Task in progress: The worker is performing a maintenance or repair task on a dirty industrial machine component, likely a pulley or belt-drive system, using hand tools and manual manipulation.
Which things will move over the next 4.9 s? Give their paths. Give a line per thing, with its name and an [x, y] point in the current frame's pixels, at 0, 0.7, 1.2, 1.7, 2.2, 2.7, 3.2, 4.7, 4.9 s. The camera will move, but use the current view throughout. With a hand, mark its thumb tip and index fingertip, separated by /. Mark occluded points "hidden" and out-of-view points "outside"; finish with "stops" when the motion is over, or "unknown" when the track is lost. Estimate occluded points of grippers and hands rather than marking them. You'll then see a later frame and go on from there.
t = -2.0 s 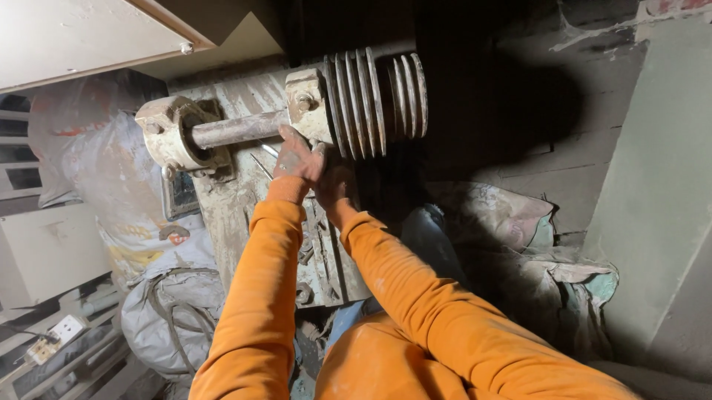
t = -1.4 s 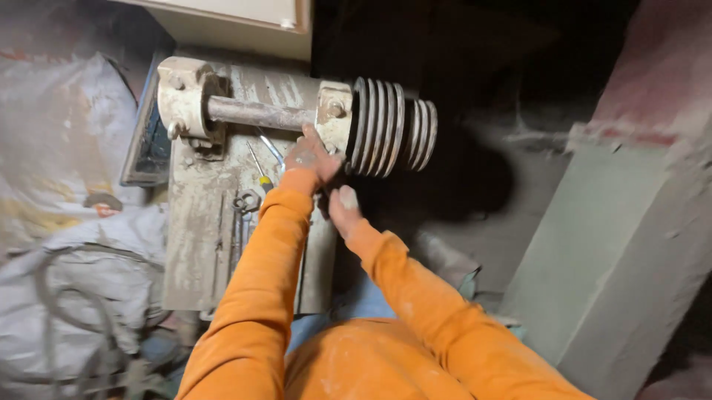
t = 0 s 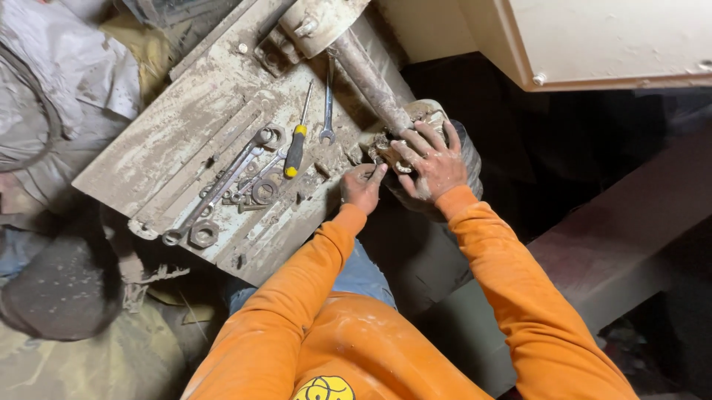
left hand: [385, 166]/[378, 171] [385, 175]/[372, 170] [384, 169]/[378, 179] [363, 156]/[376, 168] [376, 157]/[375, 168] [379, 157]/[375, 162] [379, 163]/[374, 159] [381, 158]/[376, 170] [381, 154]/[377, 165]
right hand: [402, 176]/[395, 143] [406, 180]/[399, 147] [403, 178]/[399, 150] [409, 181]/[402, 148] [408, 176]/[397, 146] [405, 173]/[393, 142] [406, 164]/[393, 143] [407, 169]/[440, 116] [393, 164]/[438, 108]

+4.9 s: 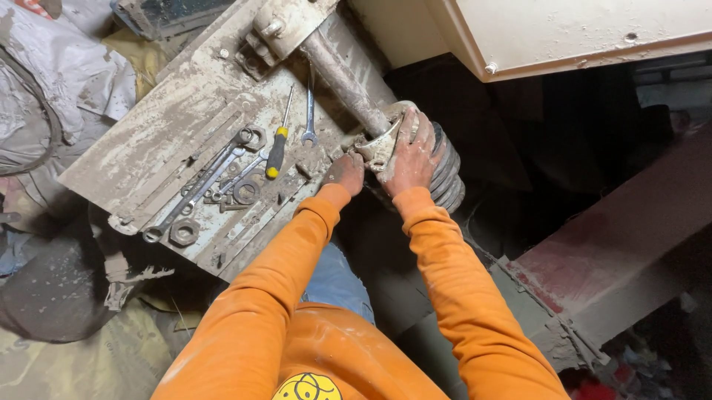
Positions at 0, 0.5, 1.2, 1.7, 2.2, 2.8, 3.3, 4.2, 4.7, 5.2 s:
left hand: [357, 153]/[353, 164] [341, 126]/[348, 131] [348, 123]/[353, 132] [361, 160]/[372, 169] [361, 162]/[365, 167] [368, 171]/[359, 164] [364, 163]/[368, 171] [366, 173]/[357, 173] stops

